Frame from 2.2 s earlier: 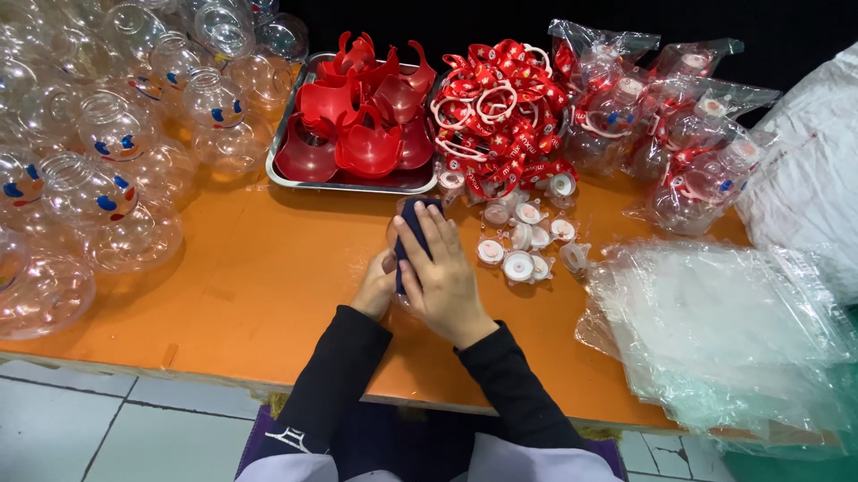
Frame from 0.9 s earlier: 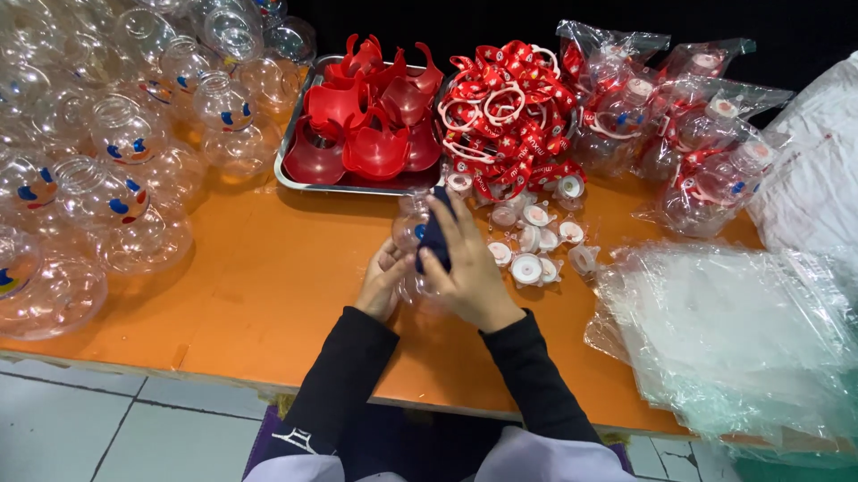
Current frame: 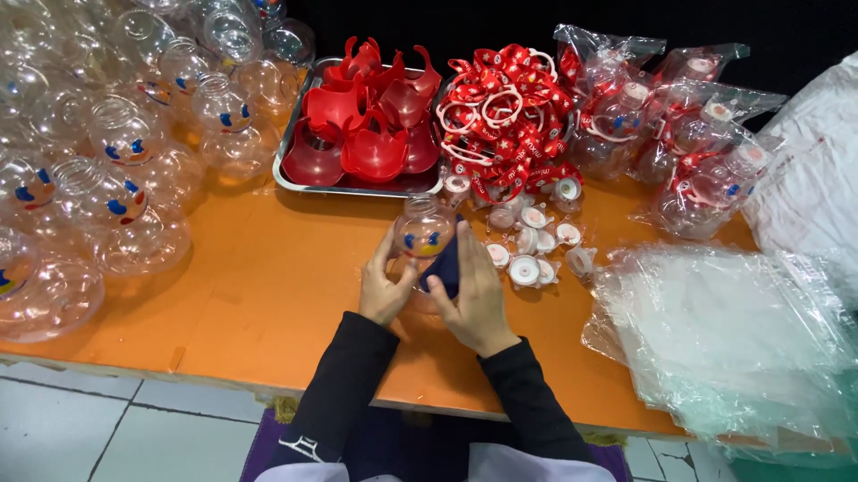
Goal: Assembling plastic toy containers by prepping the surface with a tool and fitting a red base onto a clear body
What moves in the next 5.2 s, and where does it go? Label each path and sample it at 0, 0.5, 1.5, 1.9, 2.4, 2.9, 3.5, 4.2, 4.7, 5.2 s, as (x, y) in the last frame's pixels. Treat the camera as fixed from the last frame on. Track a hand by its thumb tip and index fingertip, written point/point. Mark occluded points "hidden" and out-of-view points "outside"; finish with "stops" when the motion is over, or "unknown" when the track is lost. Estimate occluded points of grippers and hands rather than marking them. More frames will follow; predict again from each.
clear duck-shaped plastic bottle: (424, 250) (437, 273) (435, 264) (437, 261) (420, 236) (418, 249) (424, 276) (426, 273) (427, 274) (393, 235)
dark blue folded cloth: (446, 262) (466, 245) (472, 255) (465, 264) (424, 273) (438, 246) (444, 241) (451, 218) (457, 252) (437, 272)
left hand: (416, 263)/(399, 219) (439, 289)/(419, 231) (425, 269)/(393, 213) (450, 292)/(426, 232) (422, 257)/(416, 229) (423, 265)/(423, 242) (408, 255)/(434, 270) (407, 255)/(428, 265) (408, 248)/(430, 263) (373, 226)/(399, 225)
right hand: (432, 280)/(457, 227) (470, 235)/(460, 239) (470, 259)/(455, 259) (452, 271)/(479, 220) (400, 296)/(421, 250) (428, 252)/(442, 207) (442, 207)/(426, 216) (445, 218)/(444, 179) (465, 232)/(437, 232) (419, 301)/(421, 258)

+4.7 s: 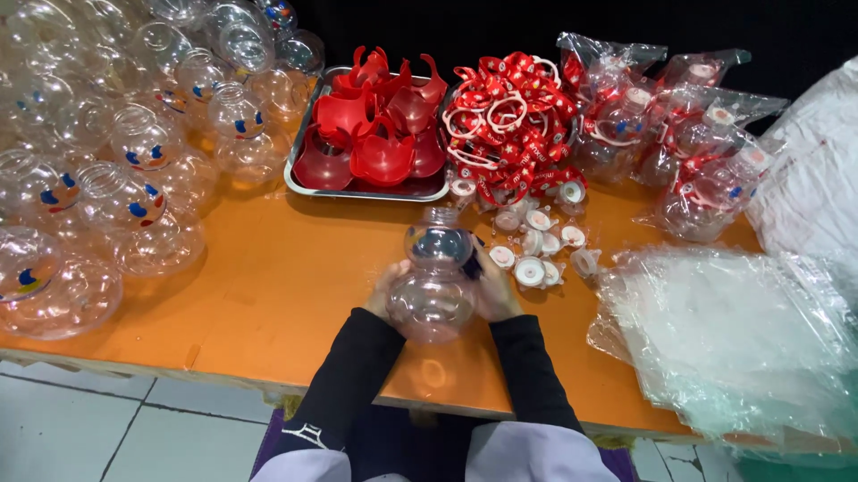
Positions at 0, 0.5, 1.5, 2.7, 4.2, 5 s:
clear duck-shaped plastic bottle: (434, 276) (401, 239) (403, 252) (406, 267) (427, 220) (432, 223)
dark blue folded cloth: (463, 254) (444, 273) (459, 258) (443, 273) (499, 248) (509, 248)
left hand: (415, 251)/(437, 265) (381, 230)/(406, 229) (382, 247)/(409, 237) (425, 284)/(401, 237) (460, 232)/(394, 202) (387, 206)/(384, 187)
right hand: (470, 235)/(444, 235) (427, 301)/(429, 260) (464, 261)/(445, 248) (471, 253)/(441, 249) (534, 251)/(514, 245) (545, 258)/(526, 247)

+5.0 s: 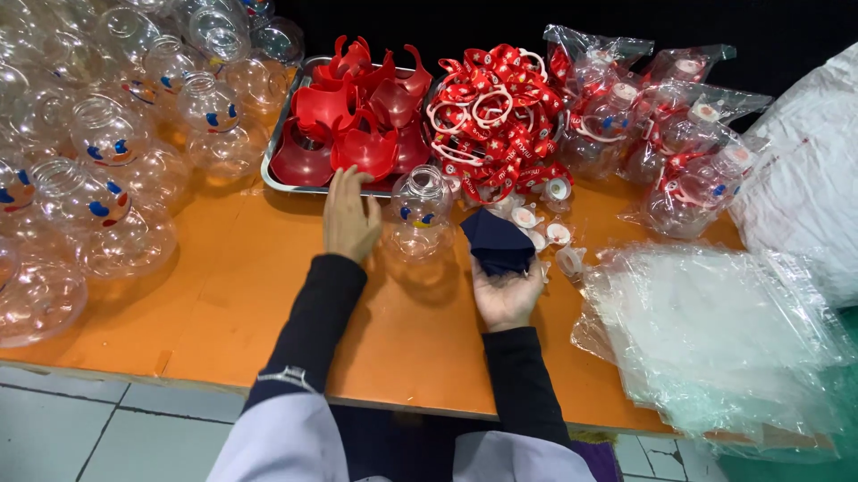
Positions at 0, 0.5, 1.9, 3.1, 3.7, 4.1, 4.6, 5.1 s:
dark blue folded cloth: (497, 242) (497, 242) (500, 255) (471, 290) (413, 311) (435, 302) (426, 304) (462, 292)
red plastic base shell: (363, 151) (363, 157) (401, 297) (419, 317) (410, 299) (414, 295) (404, 308) (416, 313)
left hand: (373, 199)/(370, 179) (368, 191)/(359, 188) (369, 317)/(371, 315) (397, 311)/(405, 293) (388, 303)/(397, 280) (397, 297)/(405, 275) (376, 302)/(383, 283) (383, 305)/(390, 282)
right hand: (534, 253)/(515, 241) (532, 253)/(512, 240) (521, 274)/(518, 253) (476, 315)/(470, 294) (409, 338)/(400, 305) (430, 332)/(422, 293) (421, 337)/(409, 300) (465, 312)/(454, 276)

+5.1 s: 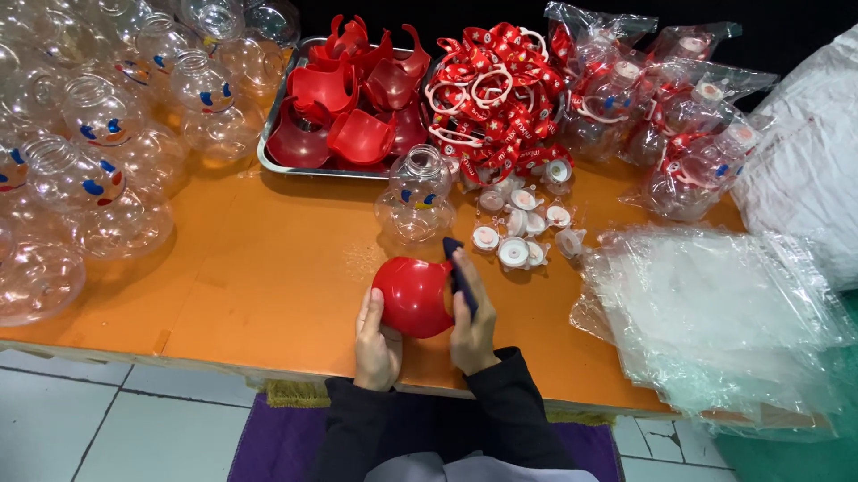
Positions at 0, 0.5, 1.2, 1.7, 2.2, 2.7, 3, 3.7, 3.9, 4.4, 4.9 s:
dark blue folded cloth: (459, 274) (431, 292) (453, 276) (439, 275) (420, 269) (419, 268) (425, 285) (449, 271) (422, 296) (422, 287) (447, 270)
red plastic base shell: (413, 296) (406, 289) (423, 302) (417, 304) (410, 302) (413, 304) (414, 303) (421, 289) (422, 273) (403, 278) (407, 278)
left hand: (380, 289)/(387, 267) (393, 294)/(397, 271) (416, 322)/(390, 267) (413, 321)/(392, 275) (412, 316)/(382, 268) (418, 312)/(384, 267) (423, 316)/(387, 268) (414, 307)/(392, 264) (400, 303)/(386, 265) (381, 303)/(371, 272) (379, 307)/(368, 276)
right hand: (462, 294)/(451, 259) (426, 319)/(412, 284) (447, 310)/(433, 269) (442, 300)/(426, 269) (422, 294)/(400, 272) (421, 287)/(401, 274) (424, 314)/(403, 298) (447, 308)/(432, 271) (414, 340)/(394, 304) (413, 328)/(398, 292) (440, 304)/(430, 265)

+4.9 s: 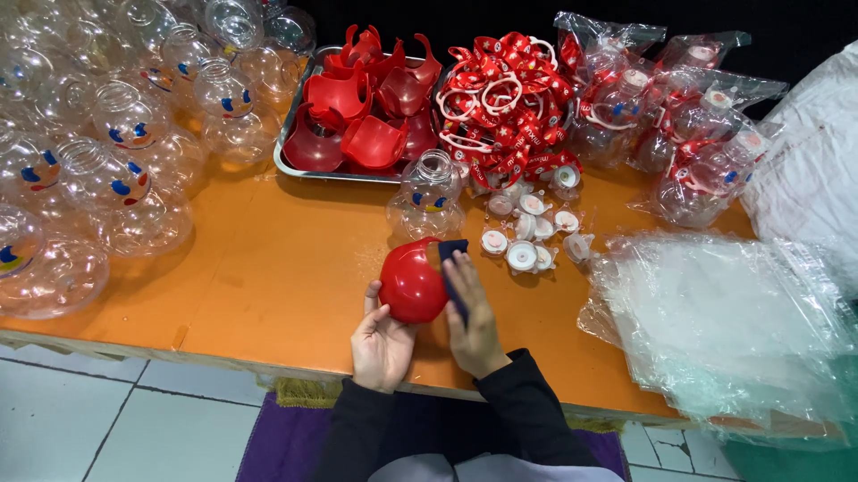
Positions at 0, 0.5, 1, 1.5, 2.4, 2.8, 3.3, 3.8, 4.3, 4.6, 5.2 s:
dark blue folded cloth: (454, 273) (451, 276) (424, 296) (431, 290) (434, 290) (459, 267) (469, 270) (463, 274) (455, 269) (436, 280) (453, 276)
red plastic base shell: (416, 281) (415, 282) (442, 273) (437, 274) (435, 278) (431, 300) (432, 301) (431, 301) (429, 299) (424, 301) (430, 294)
left hand: (388, 309)/(377, 278) (391, 309)/(381, 282) (407, 308)/(403, 283) (402, 311)/(400, 289) (408, 311)/(407, 294) (410, 309)/(406, 288) (407, 312)/(395, 272) (416, 313)/(405, 272) (392, 316)/(406, 269) (382, 321)/(394, 269) (388, 312)/(407, 271)
right hand: (448, 306)/(438, 268) (440, 311)/(430, 274) (406, 340)/(393, 299) (417, 329)/(404, 295) (424, 320)/(413, 290) (457, 293)/(442, 263) (470, 283)/(459, 254) (458, 299)/(450, 265) (445, 297)/(436, 265) (419, 307)/(412, 284) (441, 312)/(431, 279)

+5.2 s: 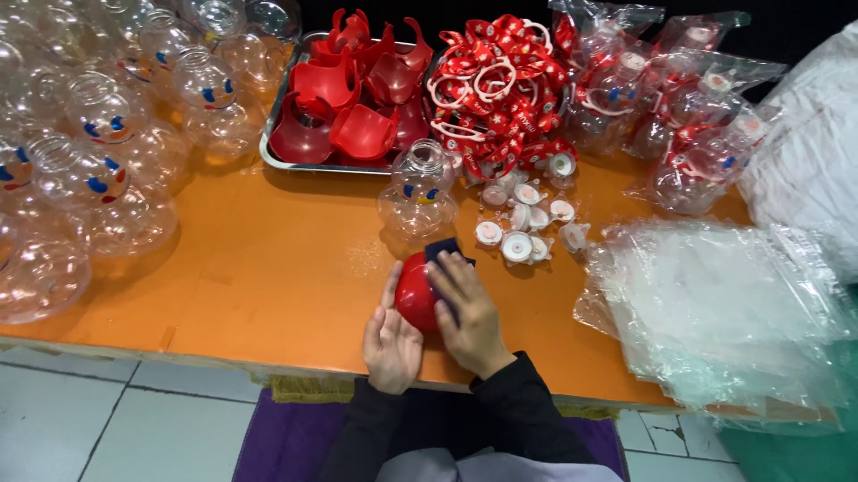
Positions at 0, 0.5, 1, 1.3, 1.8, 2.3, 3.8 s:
dark blue folded cloth: (444, 272) (452, 273) (459, 273) (458, 273) (460, 274) (464, 274) (477, 286)
red plastic base shell: (421, 291) (420, 283) (425, 284) (428, 286) (430, 291) (424, 283) (443, 307)
left hand: (378, 310)/(397, 268) (351, 306)/(393, 263) (371, 305)/(400, 265) (366, 305)/(407, 267) (381, 309)/(416, 272) (419, 313)/(413, 276) (409, 281)/(427, 253)
right hand: (433, 309)/(422, 275) (435, 314)/(427, 283) (444, 311)/(438, 278) (447, 307)/(441, 273) (449, 303)/(445, 268) (464, 289)/(458, 257) (461, 283)/(462, 269)

